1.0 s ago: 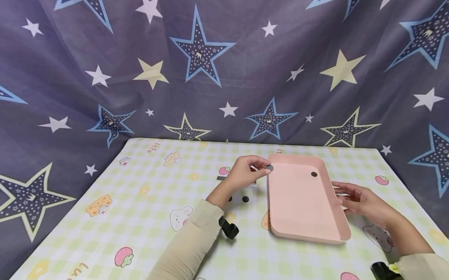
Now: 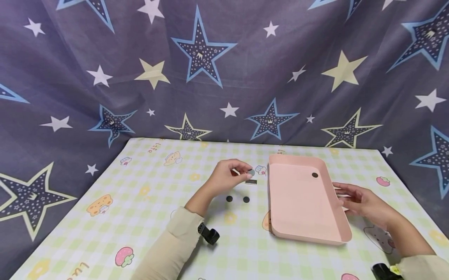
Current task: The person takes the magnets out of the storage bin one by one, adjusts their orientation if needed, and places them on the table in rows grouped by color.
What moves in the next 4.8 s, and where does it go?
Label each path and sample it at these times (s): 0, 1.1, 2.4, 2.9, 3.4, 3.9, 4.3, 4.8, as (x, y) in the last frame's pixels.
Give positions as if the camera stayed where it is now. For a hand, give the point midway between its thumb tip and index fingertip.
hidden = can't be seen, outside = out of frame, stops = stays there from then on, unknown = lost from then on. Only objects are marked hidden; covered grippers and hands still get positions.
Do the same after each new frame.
round black magnet: (251, 173) (219, 180) (213, 197) stops
left hand: (246, 172) (215, 181) (209, 197) (210, 191) (214, 182) (223, 178) (231, 175) (242, 173)

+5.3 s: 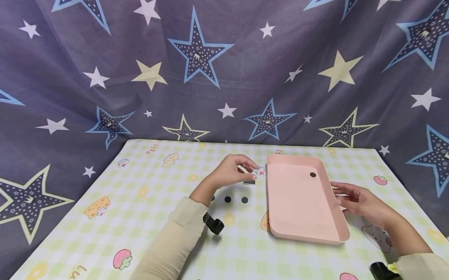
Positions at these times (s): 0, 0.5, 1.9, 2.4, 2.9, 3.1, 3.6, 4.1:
left hand: (251, 172) (267, 172) (295, 169) (301, 168) (309, 168) (310, 169) (306, 174) (306, 176)

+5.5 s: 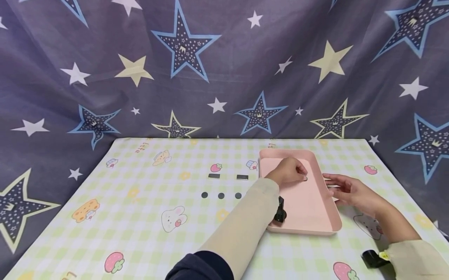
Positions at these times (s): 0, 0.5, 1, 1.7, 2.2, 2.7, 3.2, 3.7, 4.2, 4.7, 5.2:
round black magnet: (305, 177) (305, 180) (306, 177) (301, 169) (299, 169) (295, 169) (283, 170) (262, 170) (243, 172) (228, 174) (213, 174)
left hand: (299, 176) (298, 180) (300, 178) (293, 169) (293, 169) (289, 169) (277, 170) (257, 170) (238, 172) (223, 174) (209, 174)

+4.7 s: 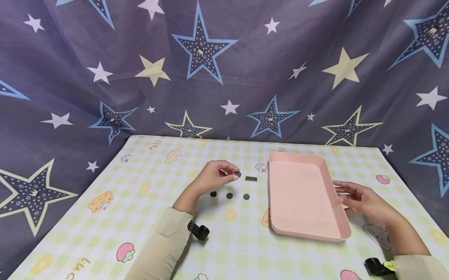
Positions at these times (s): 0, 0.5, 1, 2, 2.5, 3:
round black magnet: (238, 174) (223, 173) (216, 175) (204, 186) (200, 191) (200, 191)
left hand: (233, 174) (219, 173) (212, 174) (200, 187) (196, 191) (195, 191)

